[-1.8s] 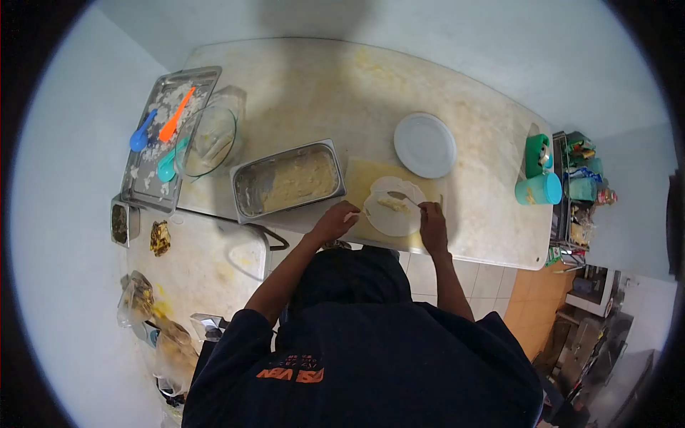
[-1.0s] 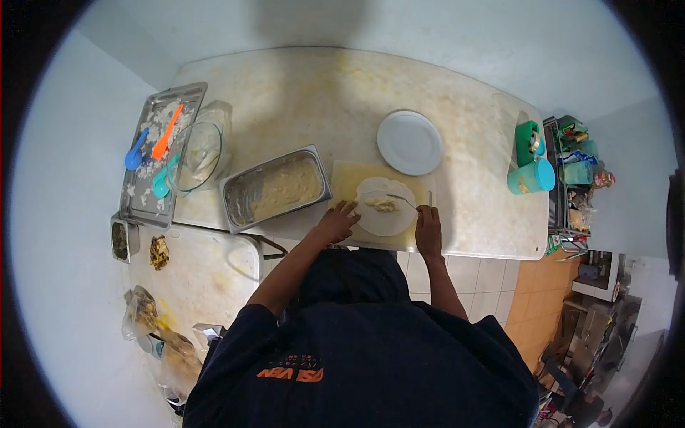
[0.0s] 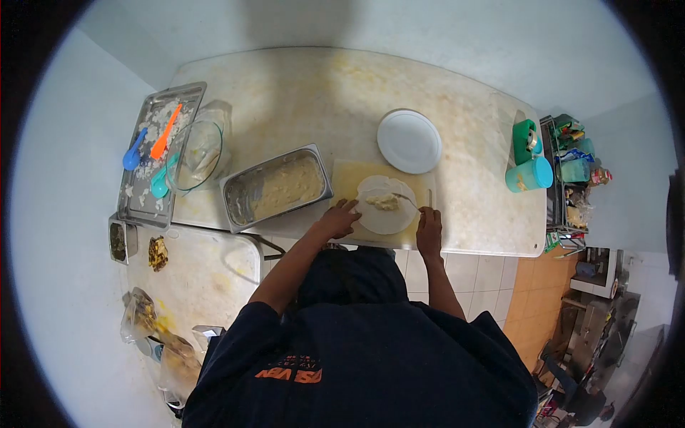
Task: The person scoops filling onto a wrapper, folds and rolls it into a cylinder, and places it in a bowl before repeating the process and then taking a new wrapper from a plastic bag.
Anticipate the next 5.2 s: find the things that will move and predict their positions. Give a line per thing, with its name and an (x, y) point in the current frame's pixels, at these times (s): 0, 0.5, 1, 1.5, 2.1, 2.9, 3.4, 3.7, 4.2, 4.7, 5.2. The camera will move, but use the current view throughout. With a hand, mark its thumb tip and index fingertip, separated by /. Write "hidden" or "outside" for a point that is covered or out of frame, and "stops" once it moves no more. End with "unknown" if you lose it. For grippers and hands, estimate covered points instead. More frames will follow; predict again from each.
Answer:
metal spoon: (407, 199) (398, 197) (399, 206) (400, 208) (374, 189) (312, 188) stops
left hand: (348, 232)/(360, 216) (348, 232)/(360, 216) (349, 233)/(360, 215) (349, 232)/(359, 216) (348, 232)/(357, 212) (343, 230)/(343, 216) (355, 209)/(347, 208) (355, 207)/(351, 207) (363, 210)/(359, 203) (374, 212)/(366, 191) (373, 219)/(372, 208)
right hand: (424, 215)/(423, 208) (416, 214)/(414, 207) (418, 225)/(415, 216) (417, 226)/(415, 219) (388, 204)/(388, 199) (361, 199)/(361, 191) (419, 216)/(421, 214) (417, 202)/(420, 198) (372, 188)/(361, 185) (376, 187)/(372, 188) (384, 190)/(378, 190)

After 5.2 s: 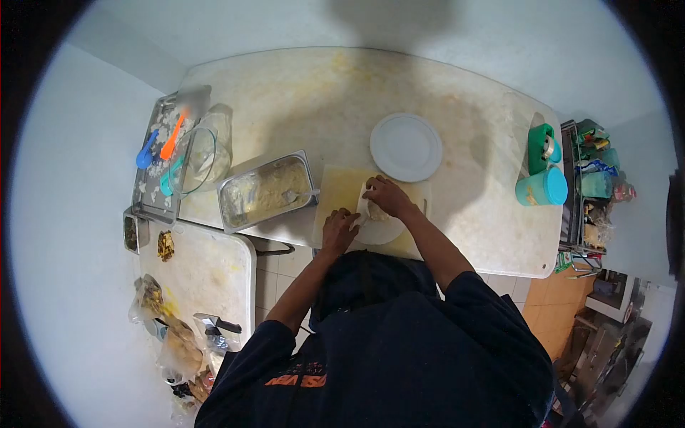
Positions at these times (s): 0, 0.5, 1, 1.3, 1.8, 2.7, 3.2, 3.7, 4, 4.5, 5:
left hand: (358, 228)/(358, 217) (358, 236)/(358, 227) (365, 239)/(364, 227) (373, 235)/(374, 229) (398, 243)/(402, 234) (381, 239)/(382, 234) (381, 245)/(383, 240) (379, 227)/(379, 226) (362, 190)/(359, 184) (365, 191)/(365, 185) (360, 194)/(362, 192)
right hand: (372, 198)/(367, 198) (379, 197)/(371, 195) (379, 198)/(371, 196) (409, 204)/(412, 201) (401, 205)/(406, 200) (393, 200)/(392, 195) (391, 210)/(387, 207) (397, 205)/(394, 202) (397, 195)/(399, 188) (394, 196)/(395, 190) (396, 201)/(395, 199)

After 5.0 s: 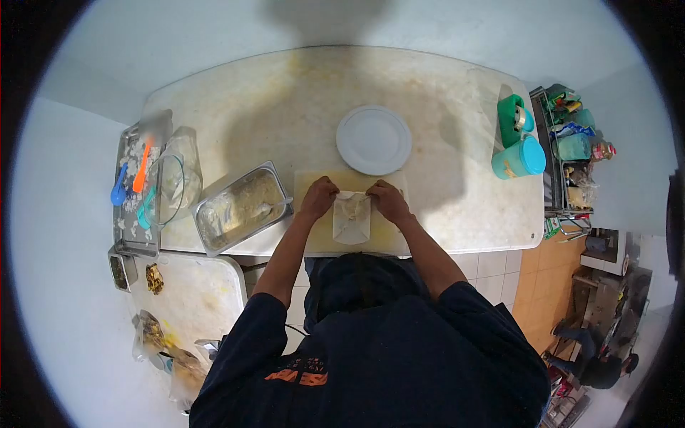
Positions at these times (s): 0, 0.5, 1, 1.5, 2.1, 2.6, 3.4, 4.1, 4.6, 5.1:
white spring roll wrapper with filling: (352, 216) (352, 214) (351, 215) (352, 216) (352, 219) (352, 220) (354, 223) (354, 223) (354, 230) (355, 231)
left hand: (334, 195)/(336, 193) (337, 194)/(337, 190) (332, 202)/(332, 201) (335, 202)/(334, 203) (334, 213)/(335, 210) (340, 213)/(338, 208) (336, 226)/(336, 225) (336, 222)/(338, 218) (339, 235)/(338, 230) (338, 236)/(338, 227)
right hand: (372, 197)/(370, 194) (366, 194)/(367, 189) (372, 203)/(370, 199) (371, 204)/(368, 198) (373, 214)/(372, 211) (369, 213)/(368, 205) (371, 224)/(371, 220) (370, 223)/(370, 217) (369, 231)/(371, 226) (370, 234)/(370, 226)

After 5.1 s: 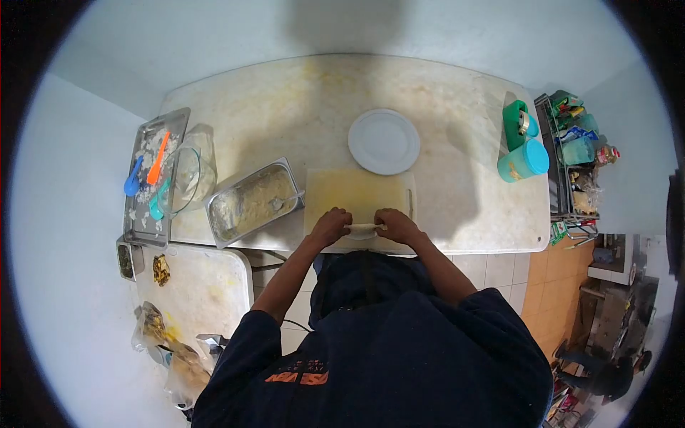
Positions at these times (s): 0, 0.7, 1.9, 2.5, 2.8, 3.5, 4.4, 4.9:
white spring roll wrapper with filling: (364, 228) (361, 229) (361, 212) (293, 193) (225, 190) (193, 183) (194, 184) (198, 184)
left hand: (348, 232)/(348, 223) (348, 238)/(349, 225) (354, 218)/(352, 215) (277, 195)/(280, 193) (210, 198)/(212, 195) (181, 191)/(189, 188) (193, 195)/(191, 189) (197, 195)/(195, 192)
right hand: (378, 231)/(379, 224) (379, 233)/(382, 227) (378, 210)/(376, 208) (309, 190)/(309, 186) (236, 183)/(240, 179) (200, 175)/(197, 172) (204, 181)/(198, 176) (206, 182)/(203, 179)

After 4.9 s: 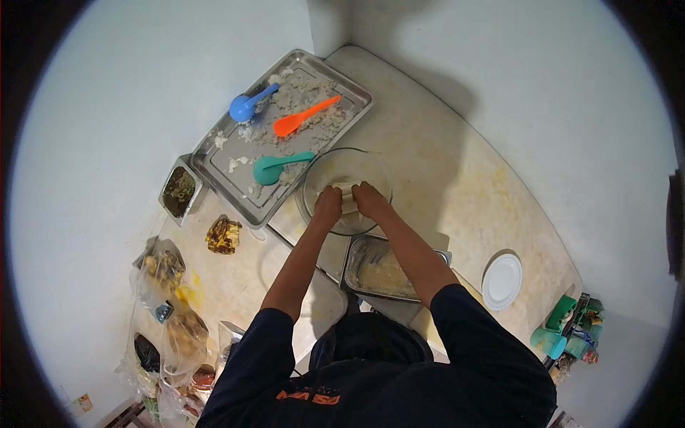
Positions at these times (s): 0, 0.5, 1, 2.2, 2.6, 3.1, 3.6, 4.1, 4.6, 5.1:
clear plastic bag of wrappers: (228, 353) (228, 353) (228, 353) (228, 353) (228, 353) (228, 353) (228, 353) (242, 362) (240, 375) (237, 377)
left hand: (336, 204)/(337, 199) (352, 206)/(350, 199) (341, 189)/(340, 181) (420, 330)/(409, 312) (419, 335)/(410, 315) (400, 336)/(393, 319) (282, 357)/(275, 349) (243, 371)/(238, 371) (230, 390)/(229, 389) (228, 391)/(224, 389)
right hand: (359, 203)/(356, 195) (406, 217)/(409, 211) (447, 300)/(448, 295) (476, 347)/(481, 342) (463, 349)/(472, 342) (454, 335)/(458, 326) (360, 344)/(357, 337) (242, 372)/(238, 370) (251, 367)/(246, 365) (238, 369)/(232, 368)

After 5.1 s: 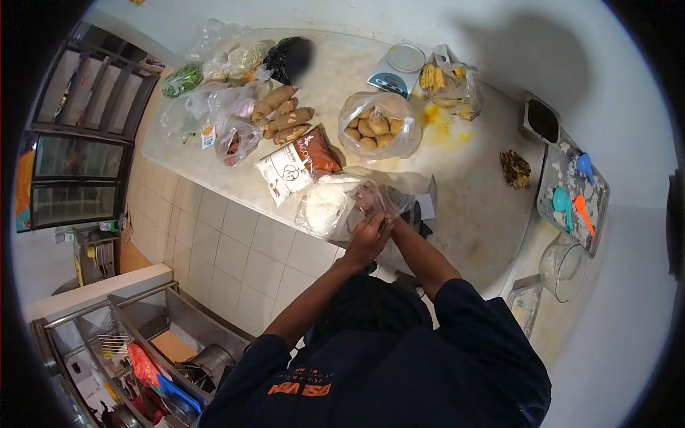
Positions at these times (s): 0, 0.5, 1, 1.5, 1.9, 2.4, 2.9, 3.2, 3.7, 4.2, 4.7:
round white spring roll wrapper: hidden hidden hidden hidden hidden (473, 235) (508, 328) (489, 359) (476, 398) (469, 385) (475, 381)
clear plastic bag of wrappers: (348, 205) (347, 204) (347, 206) (347, 207) (348, 208) (356, 209) (374, 210) stops
left hand: (392, 225)/(389, 217) (392, 225)/(390, 216) (393, 224)/(392, 215) (387, 223)/(387, 217) (381, 213)/(382, 204) (424, 227)/(422, 203) (507, 325)/(516, 317) (486, 348)/(491, 345) (495, 386)/(499, 382) (458, 364)/(472, 367) (462, 362)/(475, 357)
right hand: (362, 205)/(358, 196) (362, 204)/(357, 194) (359, 207)/(357, 203) (358, 208)/(353, 203) (380, 218)/(379, 213) (492, 242)/(491, 235) (522, 337)/(524, 332) (495, 379)/(494, 376) (472, 407)/(474, 407) (463, 383)/(475, 381) (476, 371)/(487, 371)

